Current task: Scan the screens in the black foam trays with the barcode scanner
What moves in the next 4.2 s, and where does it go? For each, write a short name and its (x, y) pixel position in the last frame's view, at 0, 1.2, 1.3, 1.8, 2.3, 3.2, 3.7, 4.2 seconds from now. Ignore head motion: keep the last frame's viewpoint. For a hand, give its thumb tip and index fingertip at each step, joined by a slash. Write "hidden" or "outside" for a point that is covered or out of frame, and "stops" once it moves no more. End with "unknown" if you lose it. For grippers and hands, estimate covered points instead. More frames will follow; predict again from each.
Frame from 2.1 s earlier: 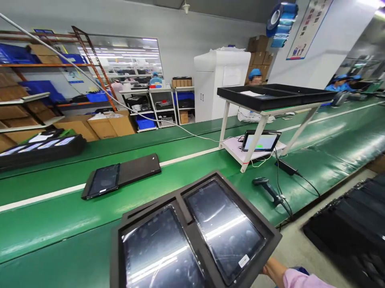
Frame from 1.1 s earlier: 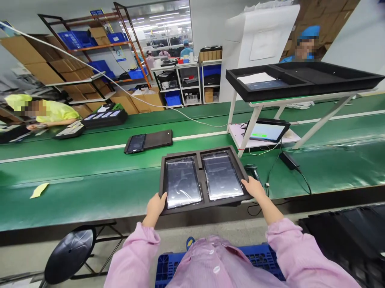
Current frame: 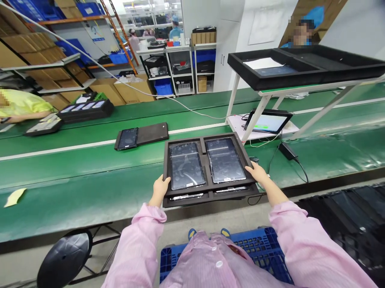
stack of black foam trays with screens: (206, 169) (203, 165) (203, 165) (204, 161) (203, 159) (203, 158) (201, 158) (196, 161)
left hand: (169, 179)/(170, 177) (166, 173)/(167, 172) (165, 175)/(169, 178) (166, 165)/(166, 165) (166, 163)/(167, 163) (161, 160)/(169, 161) (166, 153)/(164, 155) (162, 153)/(158, 155)
right hand: (245, 169)/(245, 164) (243, 163)/(240, 165) (244, 165)/(236, 170) (246, 161)/(240, 161) (244, 154)/(238, 155) (242, 155)/(237, 156) (243, 158)/(242, 156) (245, 168)/(247, 168)

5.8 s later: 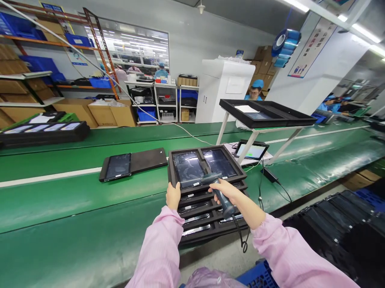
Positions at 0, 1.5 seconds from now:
handheld barcode scanner: (219, 193) (209, 205)
right hand: (210, 186)/(212, 185) (201, 199)/(203, 198)

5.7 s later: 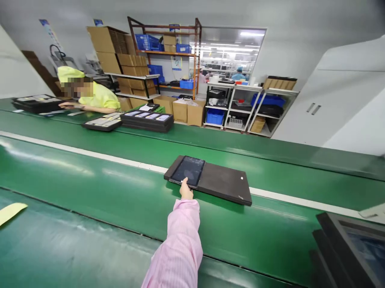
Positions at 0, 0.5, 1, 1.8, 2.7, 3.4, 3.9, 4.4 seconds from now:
stack of black foam trays with screens: (355, 254) (355, 254) (355, 254) outside outside outside outside outside
flat black foam pad with a screen: hidden (134, 240) (153, 245) (203, 256) stops

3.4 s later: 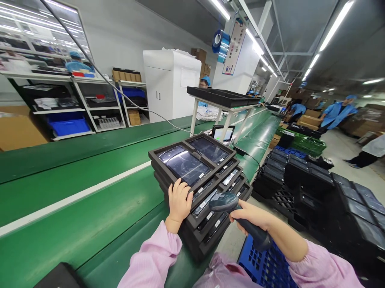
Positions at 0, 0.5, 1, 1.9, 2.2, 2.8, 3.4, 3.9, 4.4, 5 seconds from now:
stack of black foam trays with screens: (199, 184) (202, 186) (203, 187) (201, 186) (204, 184) (206, 183) (202, 183) (200, 182) (199, 184) (206, 187)
handheld barcode scanner: (237, 214) (263, 179) (259, 175) (264, 183) (258, 205) (249, 222) (256, 231) (267, 205) (269, 198) (244, 173)
left hand: (190, 192)/(191, 190) (185, 192)/(186, 190) (183, 192)/(184, 191) (183, 192)/(185, 190) (186, 192)/(187, 191) (187, 193)/(188, 191) (188, 193)/(188, 191) (187, 191)/(187, 190) (184, 191)/(184, 190) (179, 189)/(177, 188)
right hand: (231, 217)/(230, 210) (257, 180)/(255, 177) (256, 176)/(252, 173) (261, 184)/(257, 182) (258, 208)/(250, 203) (247, 227)/(237, 216) (254, 235)/(242, 223) (262, 208)/(257, 202) (265, 199)/(259, 194) (238, 168)/(238, 167)

